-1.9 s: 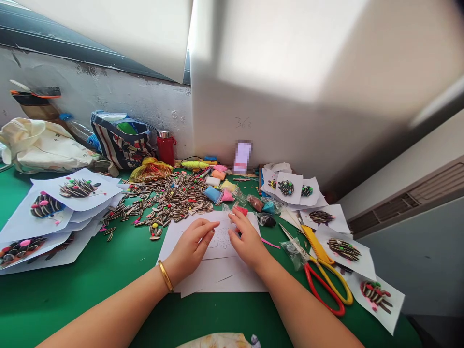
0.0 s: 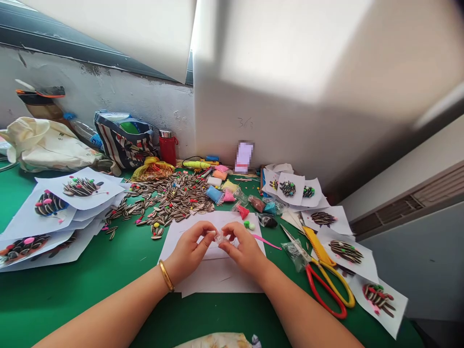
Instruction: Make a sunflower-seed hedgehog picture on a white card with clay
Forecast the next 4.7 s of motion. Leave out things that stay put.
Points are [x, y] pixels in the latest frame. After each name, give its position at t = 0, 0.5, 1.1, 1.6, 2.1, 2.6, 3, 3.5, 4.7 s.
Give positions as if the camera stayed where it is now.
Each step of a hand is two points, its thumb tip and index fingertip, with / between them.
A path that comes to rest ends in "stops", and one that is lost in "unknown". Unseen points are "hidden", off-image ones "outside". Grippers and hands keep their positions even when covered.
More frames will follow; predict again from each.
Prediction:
left hand: [213, 233]/[215, 234] [218, 236]/[217, 236] [218, 236]/[218, 235] [220, 240]/[217, 241] [220, 242]/[216, 245] [221, 243]/[218, 243] [221, 244]/[220, 242] [220, 242]/[222, 237] [218, 239]/[221, 236]
right hand: [220, 243]/[222, 234] [226, 236]/[227, 241] [222, 240]/[221, 237] [222, 241]/[221, 240] [220, 246]/[219, 246] [223, 246]/[220, 248] [227, 247]/[223, 249] [228, 246]/[225, 247] [225, 236]/[227, 238]

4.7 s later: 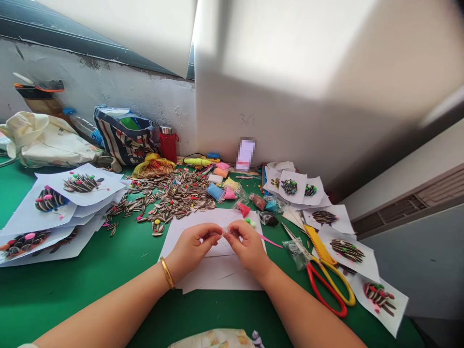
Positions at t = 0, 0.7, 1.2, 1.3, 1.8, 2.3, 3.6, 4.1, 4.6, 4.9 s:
small piece of white clay: [224, 232] [235, 218] [218, 235] [219, 236] [221, 236] [223, 233] [221, 238] [222, 240] [222, 238] [221, 236]
left hand: [219, 237]/[222, 234] [219, 229]/[221, 222] [221, 234]/[217, 231] [223, 235]/[220, 234] [223, 238]/[217, 232] [223, 235]/[221, 227] [223, 235]/[218, 241] [225, 237]/[220, 245] [224, 239]/[223, 242] [222, 236]/[218, 245]
right hand: [226, 234]/[228, 235] [242, 221]/[232, 218] [224, 241]/[216, 236] [222, 243]/[217, 237] [221, 241]/[219, 239] [225, 236]/[224, 237] [220, 243]/[219, 238] [219, 245]/[216, 236] [223, 241]/[221, 241] [223, 240]/[221, 240]

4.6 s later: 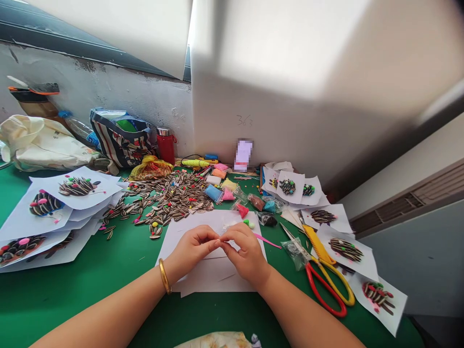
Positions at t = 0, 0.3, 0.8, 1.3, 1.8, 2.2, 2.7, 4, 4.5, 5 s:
right hand: [221, 243]/[219, 243] [221, 242]/[219, 242] [221, 243]/[218, 240] [221, 242]/[218, 240] [222, 241]/[218, 237] [223, 239]/[218, 239] [222, 239]/[218, 239] [223, 239]/[220, 238] [225, 237]/[221, 233] [219, 243]/[215, 243]

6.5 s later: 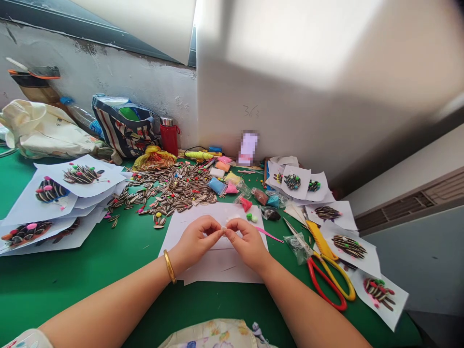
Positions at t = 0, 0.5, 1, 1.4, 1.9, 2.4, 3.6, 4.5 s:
left hand: [224, 230]/[220, 236] [221, 227]/[219, 230] [220, 227]/[223, 231] [210, 230]/[217, 228] [211, 238]/[223, 227] stops
right hand: [226, 230]/[225, 232] [228, 229]/[224, 229] [226, 228]/[226, 231] [221, 235]/[220, 237] [230, 228]/[223, 227] [226, 232]/[225, 234] [223, 239]/[221, 238] [233, 232]/[226, 229]

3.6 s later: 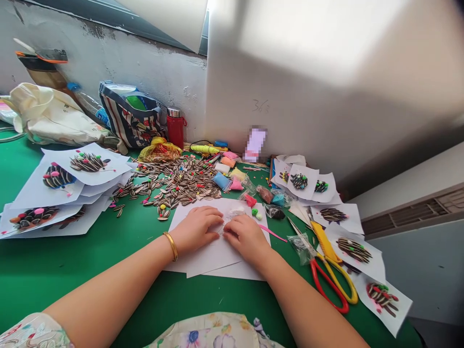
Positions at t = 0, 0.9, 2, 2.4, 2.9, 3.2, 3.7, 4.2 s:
right hand: [226, 234]/[225, 234] [237, 228]/[230, 225] [229, 227]/[228, 228] [232, 233]/[223, 231] [235, 230]/[224, 226] [235, 233]/[223, 231] [239, 230]/[229, 226] [235, 233]/[224, 230]

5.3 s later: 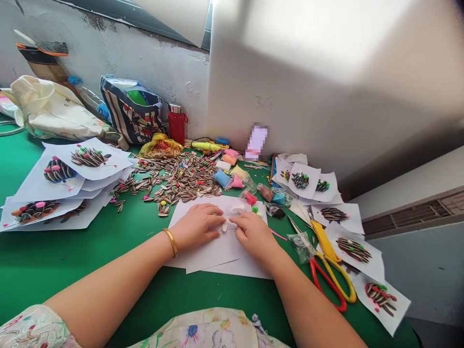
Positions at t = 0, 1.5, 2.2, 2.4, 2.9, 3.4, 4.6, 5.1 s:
right hand: [239, 227]/[227, 220] [235, 237]/[223, 231] [235, 236]/[224, 231] [233, 237]/[222, 230] [233, 236]/[221, 229] [239, 231]/[226, 222] [239, 239]/[227, 238] [233, 239]/[223, 236]

